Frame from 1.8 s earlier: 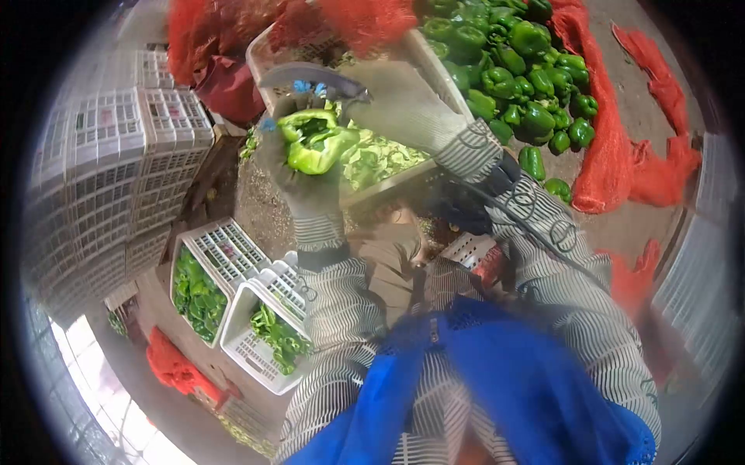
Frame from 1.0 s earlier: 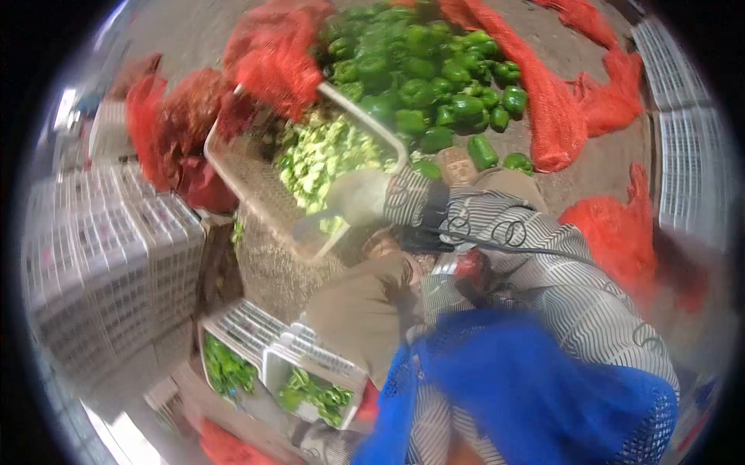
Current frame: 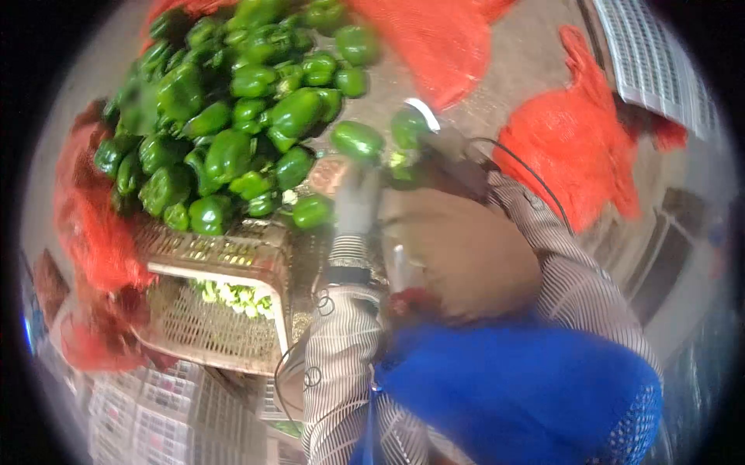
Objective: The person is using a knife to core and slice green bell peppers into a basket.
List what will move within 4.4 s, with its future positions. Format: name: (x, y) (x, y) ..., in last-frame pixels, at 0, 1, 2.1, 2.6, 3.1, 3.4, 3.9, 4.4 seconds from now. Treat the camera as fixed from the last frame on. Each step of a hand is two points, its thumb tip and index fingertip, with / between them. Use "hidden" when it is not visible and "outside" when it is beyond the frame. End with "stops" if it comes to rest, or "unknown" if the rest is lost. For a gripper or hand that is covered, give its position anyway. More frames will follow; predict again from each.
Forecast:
curved knife: (426, 116) (398, 166) hidden hidden hidden outside (278, 363) hidden
large green bell pepper: (409, 127) (279, 328) outside outside (312, 451) (280, 374) (278, 354) (283, 350)
left hand: (377, 170)/(370, 161) (219, 344)/(224, 290) outside outside outside (286, 412)/(282, 400) (300, 383)/(271, 388) (312, 389)/(280, 395)
right hand: (424, 142)/(423, 137) (399, 183)/(396, 170) unknown

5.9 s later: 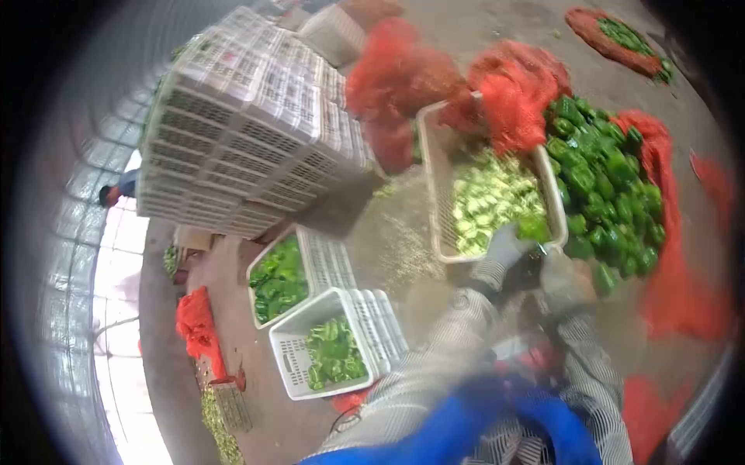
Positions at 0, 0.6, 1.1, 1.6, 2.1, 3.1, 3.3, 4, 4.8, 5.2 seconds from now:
curved knife: hidden (538, 243) (533, 230) (487, 172) (487, 165) (488, 173) (472, 147) (463, 169) (521, 198) (532, 199)
large green bell pepper: (532, 229) (531, 229) (494, 218) (478, 180) (475, 180) (429, 188) (422, 186) (415, 184) (489, 213) (495, 226)
left hand: (534, 242)/(518, 222) (532, 232)/(521, 215) (481, 202)/(493, 206) (469, 171)/(484, 167) (488, 183)/(477, 157) (431, 181)/(432, 166) (409, 184)/(424, 173) (396, 195)/(386, 182) (456, 214)/(454, 202) (490, 223)/(489, 208)
right hand: (552, 257)/(552, 259) (543, 263)/(542, 264) (534, 254)/(534, 254) (490, 201)/(486, 175) (484, 212)/(487, 195) (456, 198)/(452, 187) (439, 170)/(436, 161) (446, 195)/(449, 175) (520, 218)/(522, 211) (528, 217)/(531, 213)

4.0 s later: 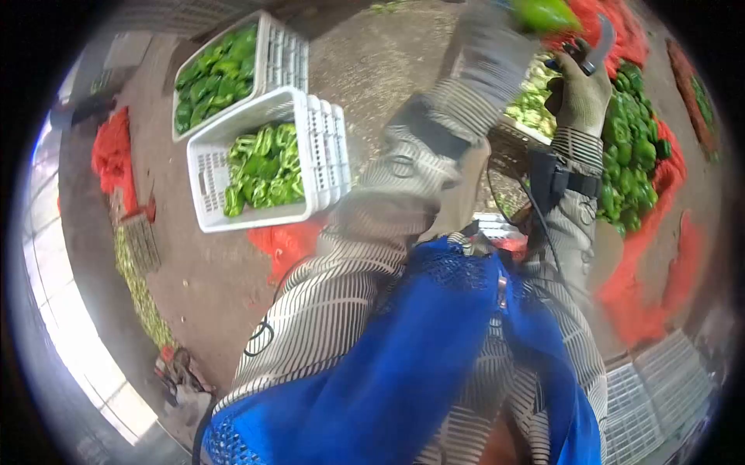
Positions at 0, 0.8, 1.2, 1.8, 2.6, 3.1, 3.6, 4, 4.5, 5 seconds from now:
curved knife: (598, 49) (575, 103) (584, 112) (587, 66) (574, 48) (563, 36) (535, 29) (548, 73) (554, 105) (549, 114)
large green bell pepper: (545, 14) (548, 93) (510, 102) (608, 79) (535, 69) (545, 47) (497, 41) (294, 76) hidden hidden
white crate of cut peppers: (265, 160) (265, 160) (265, 160) (265, 160) (265, 160) (265, 160) (265, 160) (265, 160) (275, 159) (298, 146)
left hand: (525, 5)/outside (517, 68)/(516, 55) (506, 95)/(510, 82) (580, 41)/(588, 50) (536, 64)/(516, 34) (535, 66)/(523, 27) (506, 44)/(486, 25) (309, 70)/(280, 66) (310, 154)/(307, 148) (342, 152)/(334, 144)
right hand: (561, 50)/(570, 37) (566, 118)/(568, 114) (575, 124)/(575, 122) (576, 100)/(592, 73) (609, 69)/(627, 55) (531, 64)/(535, 54) (508, 48)/(511, 34) (572, 104)/(579, 86) (557, 127)/(557, 105) (554, 127)/(556, 104)

